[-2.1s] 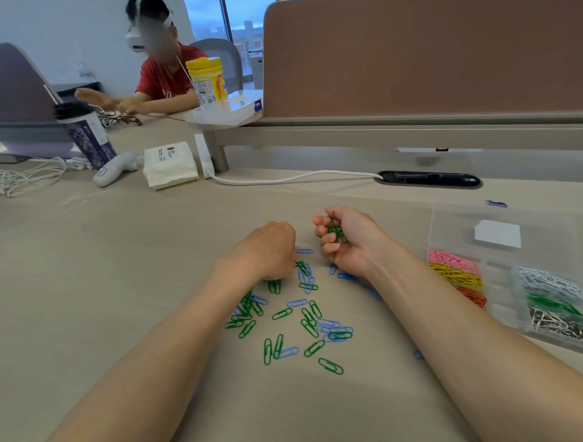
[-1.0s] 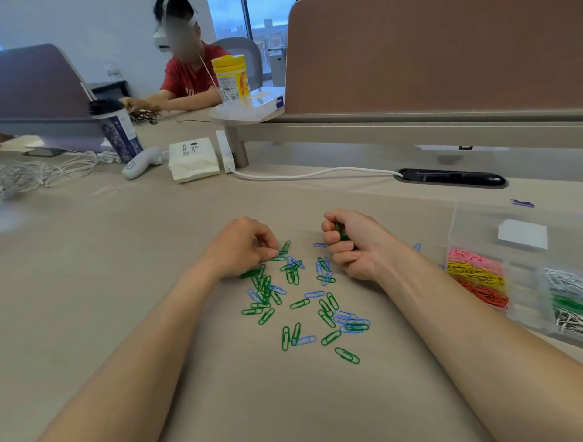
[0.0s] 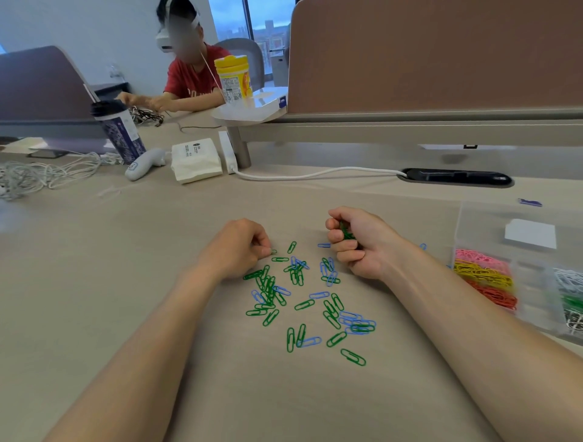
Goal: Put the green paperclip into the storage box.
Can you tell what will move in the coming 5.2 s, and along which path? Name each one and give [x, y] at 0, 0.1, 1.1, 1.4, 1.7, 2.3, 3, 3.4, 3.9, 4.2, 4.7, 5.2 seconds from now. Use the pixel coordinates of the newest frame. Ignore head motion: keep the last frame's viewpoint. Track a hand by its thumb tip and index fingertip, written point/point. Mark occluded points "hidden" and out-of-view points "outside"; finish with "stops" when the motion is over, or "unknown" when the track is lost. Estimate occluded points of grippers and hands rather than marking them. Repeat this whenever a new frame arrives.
bunch of green paperclips: [348, 231] [348, 232] [351, 227] [352, 227] [354, 224] [354, 225] [335, 242] [330, 241] stops
green paperclip: [291, 247] [291, 247] [291, 247] [291, 247] [297, 239] [306, 240] [329, 223] hidden hidden hidden hidden hidden
small bunch of green paperclips: [267, 286] [267, 286] [267, 286] [267, 286] [267, 286] [267, 286] [267, 286] [267, 286] [267, 286] [268, 291] [265, 280] [269, 269]
left hand: [268, 250]/[268, 251] [276, 250]/[277, 248] [290, 243]/[293, 245] [287, 245]/[293, 241] [288, 241]/[295, 228] [296, 237]/[294, 234] [314, 226]/[321, 226] [275, 239]/[271, 238] [250, 270]/[248, 261] [268, 278]/[258, 261] [272, 278]/[268, 256] [268, 267]/[268, 248]
right hand: [328, 216]/[332, 224] [328, 215]/[332, 224] [332, 211]/[336, 220] [333, 211]/[338, 219] [336, 208]/[339, 216] [335, 209]/[339, 216] [320, 220]/[311, 235] [309, 229]/[319, 234] [307, 227]/[320, 237] [309, 227]/[321, 237] [311, 224]/[323, 234] [311, 222]/[320, 234]

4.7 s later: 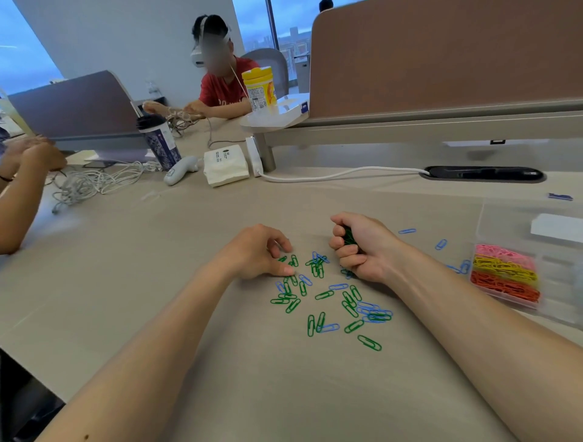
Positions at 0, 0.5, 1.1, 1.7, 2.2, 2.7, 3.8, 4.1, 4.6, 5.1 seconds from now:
small bunch of green paperclips: [287, 272] [290, 262] [286, 260] [290, 260] [294, 258] [296, 260] hidden hidden hidden hidden
left hand: [294, 271]/[290, 252] [291, 261]/[290, 244] [275, 258]/[271, 250] [301, 259]/[284, 248] [300, 265]/[289, 251] [293, 267]/[290, 258] [315, 229]/[305, 221] [277, 276]/[267, 267] [297, 265]/[307, 250] [294, 262]/[298, 257]
right hand: [330, 221]/[341, 230] [330, 220]/[338, 230] [330, 221]/[337, 231] [330, 221]/[336, 232] [331, 220]/[337, 231] [333, 223]/[331, 234] [324, 229]/[328, 235] [329, 220]/[338, 228] stops

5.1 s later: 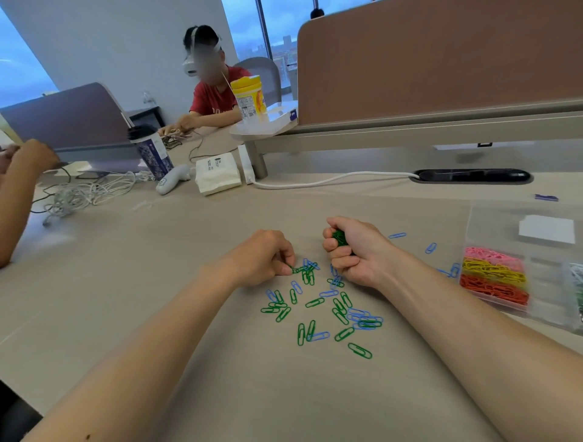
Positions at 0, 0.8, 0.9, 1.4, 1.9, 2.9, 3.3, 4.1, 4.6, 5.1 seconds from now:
left hand: [286, 269]/[289, 265] [289, 267]/[290, 255] [289, 267]/[289, 258] [288, 260]/[295, 260] [330, 227]/[326, 219] [300, 252]/[302, 248] [300, 268]/[299, 263] [314, 265]/[308, 248] [307, 266]/[307, 255] [318, 265]/[308, 263]

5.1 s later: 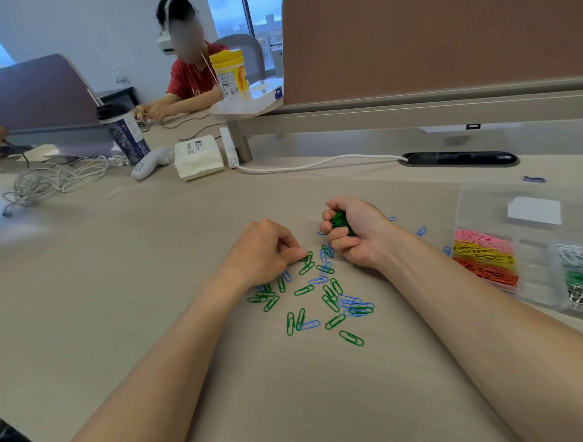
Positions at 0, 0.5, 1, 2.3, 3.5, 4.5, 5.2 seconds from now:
bunch of green paperclips: [341, 221] [341, 219] [342, 219] [343, 224] outside outside outside
small bunch of green paperclips: [307, 262] [315, 263] [322, 260] [308, 228] hidden hidden hidden
left hand: [307, 252]/[296, 250] [304, 261]/[303, 257] [315, 259]/[311, 261] [296, 231]/[299, 234] [499, 227]/[474, 224] [507, 277]/[483, 249] [507, 275]/[481, 248]
right hand: [324, 207]/[329, 215] [326, 206]/[330, 215] [327, 205]/[331, 213] [330, 207]/[320, 221] outside outside outside

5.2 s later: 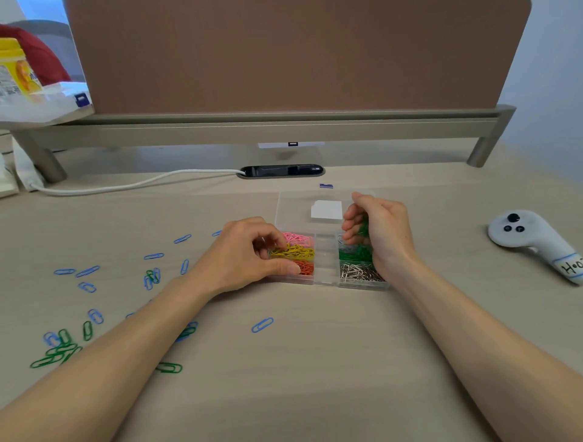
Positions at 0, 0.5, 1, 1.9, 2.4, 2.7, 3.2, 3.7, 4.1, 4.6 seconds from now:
bunch of green paperclips: [363, 230] [358, 256] stops
few green paperclips: hidden hidden hidden hidden hidden [152, 330] [152, 330] [151, 333] [164, 317] [191, 300]
left hand: [301, 268]/[287, 249] [299, 269]/[286, 249] [299, 270]/[286, 249] [300, 270]/[288, 250] [267, 238]/[258, 236] [170, 248]/[160, 250] [129, 319]/[120, 312] [126, 331]/[116, 329] [141, 274]/[149, 264] [147, 277]/[145, 276]
right hand: [353, 195]/[345, 218] [363, 190]/[342, 216] [368, 189]/[326, 216] [347, 254]/[358, 251] [323, 231]/[329, 237] [234, 256]/[240, 258] [149, 322]/[173, 310] [136, 336]/[159, 318] [173, 311]/[167, 315] [185, 290]/[181, 298]

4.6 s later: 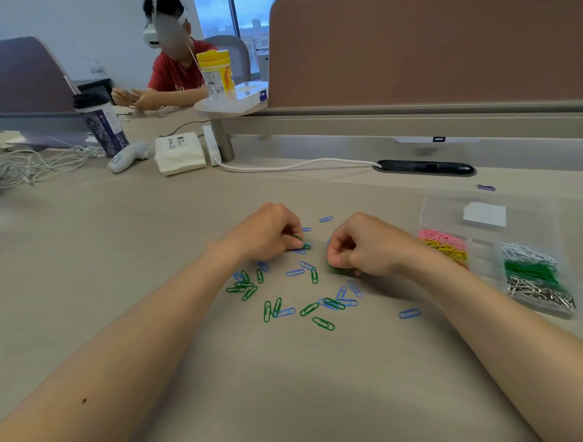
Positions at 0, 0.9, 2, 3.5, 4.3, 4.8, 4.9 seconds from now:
few green paperclips: [305, 246] [306, 255] [315, 278] [309, 286] [336, 280] [507, 234] [516, 240]
few green paperclips: [339, 270] [334, 277] [338, 273] [332, 307] [377, 290] [545, 252] [541, 259]
left hand: [298, 243]/[297, 242] [297, 241]/[291, 258] [310, 277]/[317, 270] [306, 286]/[308, 280] [325, 276]/[328, 281] [498, 231]/[492, 236] [508, 235]/[504, 238]
right hand: [334, 260]/[333, 266] [335, 273]/[340, 273] [344, 271]/[349, 271] [336, 308]/[336, 307] [385, 299]/[392, 304] [550, 260]/[559, 258] [542, 265]/[547, 260]

